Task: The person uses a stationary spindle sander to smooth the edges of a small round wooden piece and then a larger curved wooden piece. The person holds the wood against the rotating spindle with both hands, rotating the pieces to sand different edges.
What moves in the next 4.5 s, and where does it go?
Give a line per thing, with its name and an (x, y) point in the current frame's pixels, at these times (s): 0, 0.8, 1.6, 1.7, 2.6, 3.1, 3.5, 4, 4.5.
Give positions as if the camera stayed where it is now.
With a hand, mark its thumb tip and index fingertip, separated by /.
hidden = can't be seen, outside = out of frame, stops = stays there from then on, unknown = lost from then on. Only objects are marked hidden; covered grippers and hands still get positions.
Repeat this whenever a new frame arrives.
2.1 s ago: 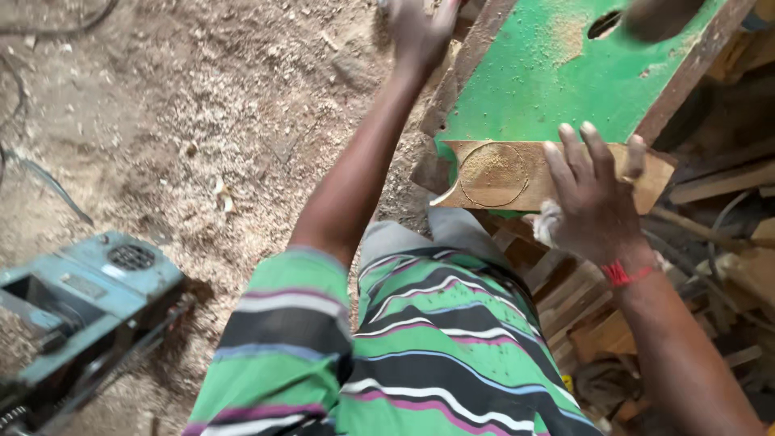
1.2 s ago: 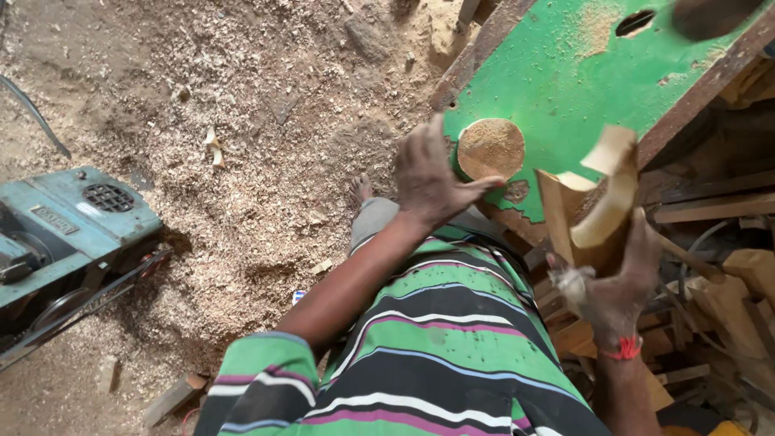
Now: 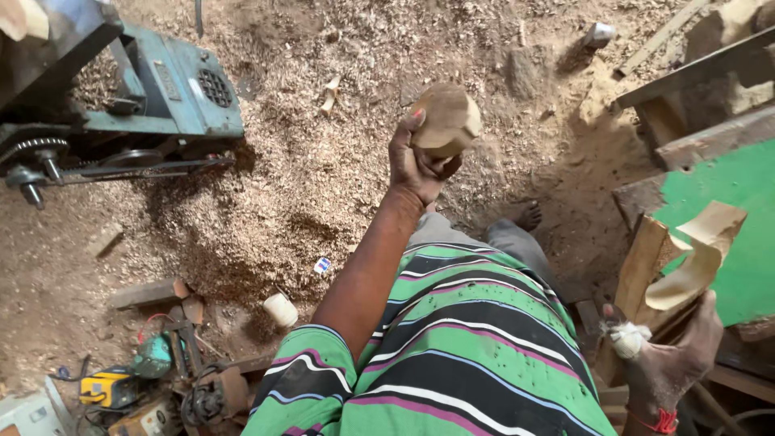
round wooden disc: (444, 120) (346, 174) (390, 186) (435, 189) (701, 375) (716, 345) (730, 292) outside outside
wooden offcut plank with curved cutout: (664, 285) (592, 147) (353, 109) stops
left hand: (420, 114)/(439, 115) (339, 195)/(323, 169) (381, 205)/(374, 179) (427, 209)/(420, 177) outside outside (659, 134)/(715, 72) (573, 139)/(601, 98) (529, 182)/(531, 163)
right hand: (603, 309)/(702, 299) (515, 166)/(543, 150) (416, 224)/(421, 199) (447, 220)/(454, 203) (682, 401)/(692, 393) (685, 370)/(709, 363) (727, 313)/(755, 304) outside outside

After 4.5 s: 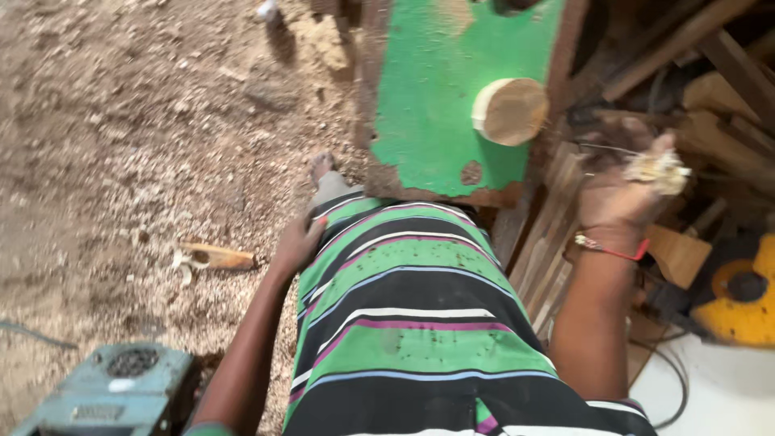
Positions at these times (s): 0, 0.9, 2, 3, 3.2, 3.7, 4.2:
round wooden disc: (510, 111) (510, 111) (510, 111) (510, 111) (510, 111) (506, 98) (516, 42)
left hand: (326, 216)/(315, 195) (508, 215)/(506, 206) (438, 217)/(443, 209) (300, 311)/(291, 305) (284, 211)/(266, 204) outside outside
right hand: (677, 140)/(634, 127) (507, 143)/(491, 131) (427, 214)/(445, 125) (509, 274)/(505, 259) (569, 162)/(569, 160) (538, 63)/(543, 64) outside

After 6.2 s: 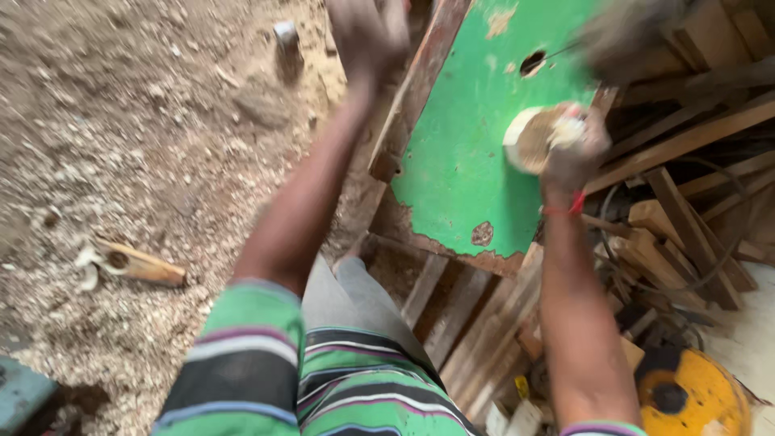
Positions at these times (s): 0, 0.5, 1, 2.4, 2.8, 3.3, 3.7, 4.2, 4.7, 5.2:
round wooden disc: (534, 138) (530, 158) (537, 118) (544, 72) (529, 76) (518, 81) (513, 88) (509, 85) stops
right hand: (570, 115)/(562, 110) (567, 161)/(560, 144) (586, 79)/(585, 87) (562, 36)/(608, 15) (543, 39)/(592, 16) (539, 42)/(554, 45) (547, 47)/(551, 46) (555, 51)/(551, 42) (543, 49)/(541, 42) (537, 41)/(537, 47)

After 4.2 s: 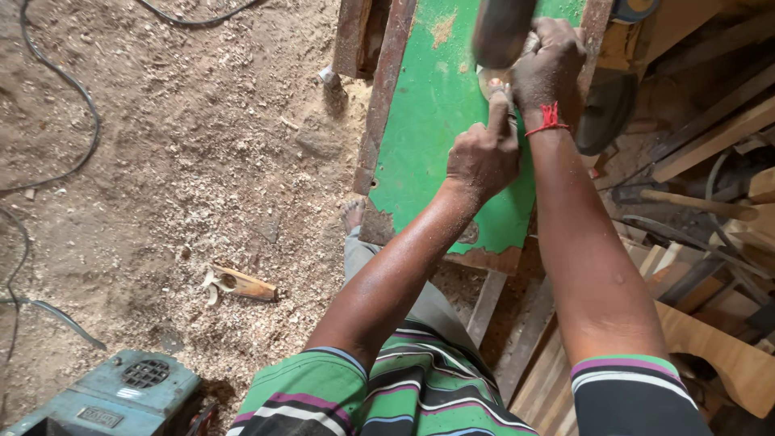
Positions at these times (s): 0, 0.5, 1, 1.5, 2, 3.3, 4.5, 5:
round wooden disc: (499, 76) (498, 78) (496, 74) (494, 71) (505, 66) (511, 60) (506, 64) (504, 67)
left hand: (505, 137)/(495, 120) (503, 134)/(492, 108) (499, 135)/(491, 107) (503, 136)/(494, 109) (524, 119)/(510, 94) (545, 112)/(523, 81) (534, 121)/(518, 91) (528, 122)/(512, 94)
right hand: (535, 31)/(528, 23) (523, 32)/(519, 26) (512, 27)/(516, 32) (518, 28)/(517, 28) (546, 22)/(556, 20) (535, 5)/outside (521, 13)/(539, 17) (540, 18)/(532, 7)

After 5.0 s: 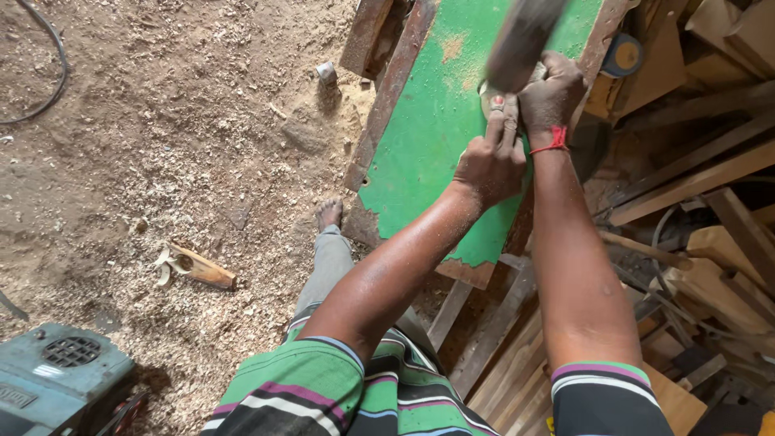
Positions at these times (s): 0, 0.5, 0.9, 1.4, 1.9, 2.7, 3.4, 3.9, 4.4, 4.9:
round wooden disc: (500, 97) (498, 100) (497, 100) (496, 101) (502, 99) (513, 88) (520, 84) (503, 163) (475, 227) (472, 227)
left hand: (515, 150)/(504, 122) (512, 153)/(504, 125) (507, 150)/(501, 119) (510, 152)/(504, 112) (515, 149)/(506, 127) (527, 141)/(518, 110) (538, 142)/(525, 107) (428, 105)/(426, 92) outside/(391, 2) (368, 27)/(347, 13)
right hand: (538, 59)/(533, 48) (534, 58)/(531, 52) (525, 50)/(523, 54) (528, 64)/(523, 55) (538, 50)/(534, 42) (545, 61)/(562, 64) (552, 37)/(566, 58) (517, 124)/(543, 114) (448, 248)/(504, 213) (455, 235)/(507, 214)

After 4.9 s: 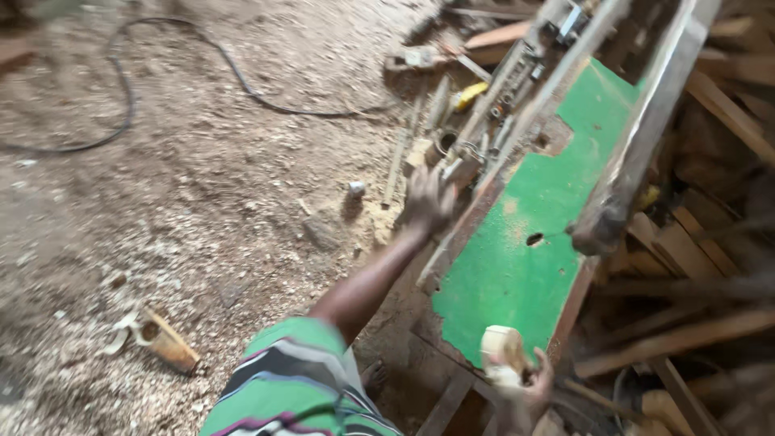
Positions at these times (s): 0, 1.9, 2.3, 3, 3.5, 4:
round wooden disc: (504, 351) outside hidden hidden hidden hidden
left hand: (456, 189)/(440, 176) (121, 413)/(130, 417) outside (290, 342)/(290, 329) (485, 291)/(485, 241) (507, 286)/(511, 250)
right hand: (490, 355)/(532, 346) (279, 351)/(292, 348) outside outside outside outside

